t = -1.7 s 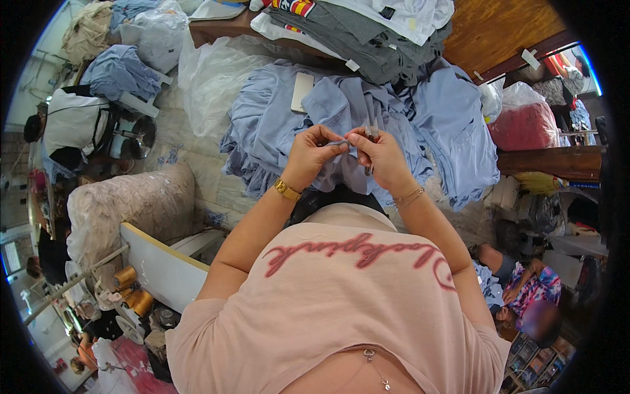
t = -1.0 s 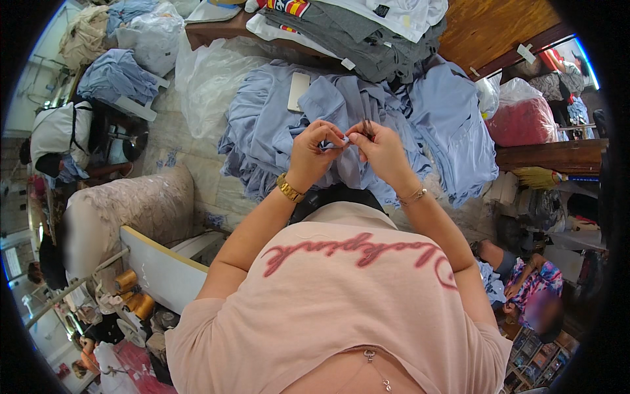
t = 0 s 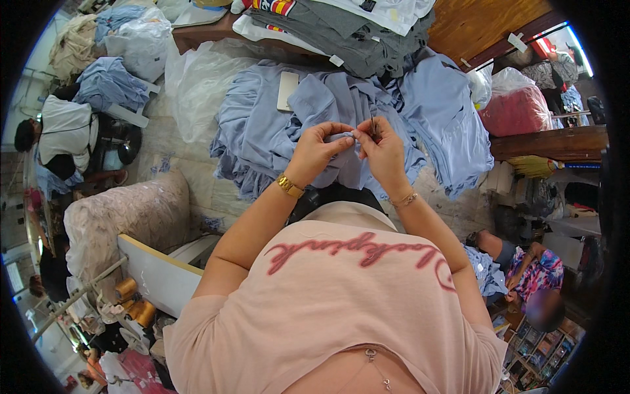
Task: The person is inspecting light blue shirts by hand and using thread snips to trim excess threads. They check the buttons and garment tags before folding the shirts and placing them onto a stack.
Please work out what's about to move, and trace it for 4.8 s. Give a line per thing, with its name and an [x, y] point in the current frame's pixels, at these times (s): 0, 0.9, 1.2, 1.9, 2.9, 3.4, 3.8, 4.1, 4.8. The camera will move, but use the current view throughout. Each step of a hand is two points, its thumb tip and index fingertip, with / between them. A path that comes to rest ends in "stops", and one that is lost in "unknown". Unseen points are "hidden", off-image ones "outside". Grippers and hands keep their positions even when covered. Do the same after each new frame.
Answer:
metal thread snips: [373, 129] [373, 154] [369, 152] [363, 145] [367, 132] [365, 134] [371, 143] [368, 154] [366, 151]
left hand: [350, 142]/[350, 133] [348, 139]/[348, 133] [346, 140]/[346, 133] [347, 145]/[345, 135] [341, 136]/[335, 123] [336, 138]/[336, 130] stops
right hand: [356, 131]/[360, 131] [362, 135]/[355, 150] [359, 134]/[355, 150] [357, 137]/[361, 152] [345, 130]/[344, 132] [345, 125]/[344, 132] [364, 117]/[353, 129] [360, 135]/[346, 145] [358, 135]/[347, 146]

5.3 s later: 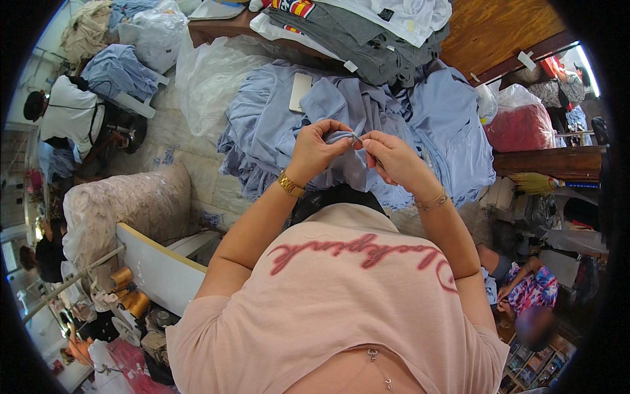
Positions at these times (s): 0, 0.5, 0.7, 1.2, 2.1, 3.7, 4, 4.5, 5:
metal thread snips: [370, 152] [365, 147] [366, 146] [364, 127] [371, 132] [362, 148] [364, 147] [371, 151] [373, 152]
right hand: [368, 143]/[358, 151] [368, 143]/[361, 153] [368, 144]/[362, 155] [349, 131]/[347, 130] [357, 133]/[356, 130] [365, 138]/[359, 148] stops

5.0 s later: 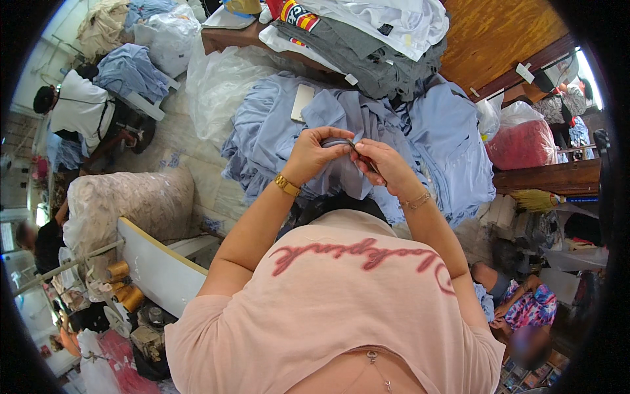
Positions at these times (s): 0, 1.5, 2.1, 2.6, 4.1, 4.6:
metal thread snips: [366, 160] [348, 144] [340, 141] [366, 156] [369, 204] [378, 193]
light blue shirt: [345, 142] [339, 143] [341, 145] [334, 153] stops
left hand: [348, 150]/[349, 138] [340, 149]/[335, 142] [338, 150]/[335, 141] [327, 162]/[323, 152] [179, 297]/[180, 300] [288, 138]/[289, 138]
right hand: [360, 145]/[356, 160] [343, 147]/[346, 143] [342, 146]/[349, 141] [356, 160]/[355, 165] [360, 201]/[361, 208] [371, 190]/[369, 188]

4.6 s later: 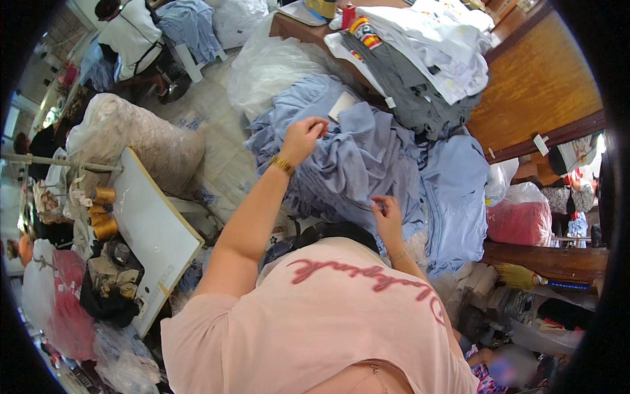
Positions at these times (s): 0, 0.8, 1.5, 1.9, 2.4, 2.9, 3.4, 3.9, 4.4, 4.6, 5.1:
metal thread snips: [382, 207] [390, 110] [378, 128] [366, 198] [351, 211] [373, 202] [377, 161] [373, 164] [375, 165] [362, 164] [369, 167]
light blue shirt: [359, 163] [366, 152] [363, 140] [358, 145] [360, 151] [348, 149] [351, 145] [347, 147] stops
left hand: [322, 129]/[322, 130] [347, 126]/[359, 110] [343, 140]/[351, 149] [341, 137]/[343, 137] [356, 144]/[349, 149] [339, 144]/[341, 144] [350, 152]/[349, 146] [354, 163]/[352, 154] [349, 159]/[347, 149] stops
right hand: [377, 202]/[375, 200] [373, 118]/[369, 115] [374, 129]/[373, 123] [366, 195]/[365, 188] [352, 209]/[348, 202] [371, 198]/[368, 190] [367, 158]/[367, 153] [365, 161]/[367, 160] [365, 161]/[366, 161] [356, 160]/[359, 158] [360, 160]/[363, 161]

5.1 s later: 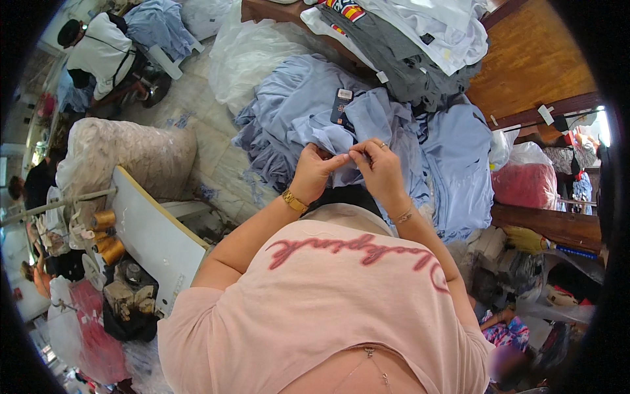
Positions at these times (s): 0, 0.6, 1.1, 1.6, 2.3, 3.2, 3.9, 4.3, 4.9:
metal thread snips: [366, 157] [376, 156] [365, 155] [366, 153] [368, 155] [367, 153] [383, 142] [374, 147] [370, 156]
right hand: [355, 151]/[360, 150] [374, 161]/[377, 153] [366, 160]/[371, 156] [367, 156]/[373, 156] [361, 154]/[366, 147] [366, 157]/[370, 151] [375, 145]/[377, 141] [363, 143]/[366, 141] [365, 160]/[369, 151]

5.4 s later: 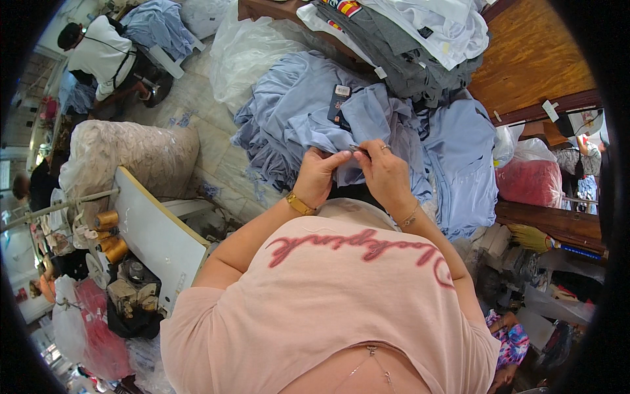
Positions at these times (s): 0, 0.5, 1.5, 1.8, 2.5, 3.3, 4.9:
metal thread snips: [362, 151] [362, 151] [375, 137] [370, 147] [368, 175] [373, 157] [383, 163]
left hand: [348, 152]/[344, 138] [346, 153]/[342, 137] [344, 157]/[343, 138] [337, 152]/[339, 143] [340, 147]/[337, 141] [345, 159]/[341, 142] [362, 154]/[355, 142]
right hand: [360, 154]/[365, 149] [358, 154]/[362, 147] [361, 137]/[360, 142] [351, 152]/[355, 144] [360, 172]/[357, 164] [360, 154]/[365, 151] [373, 161]/[373, 153]

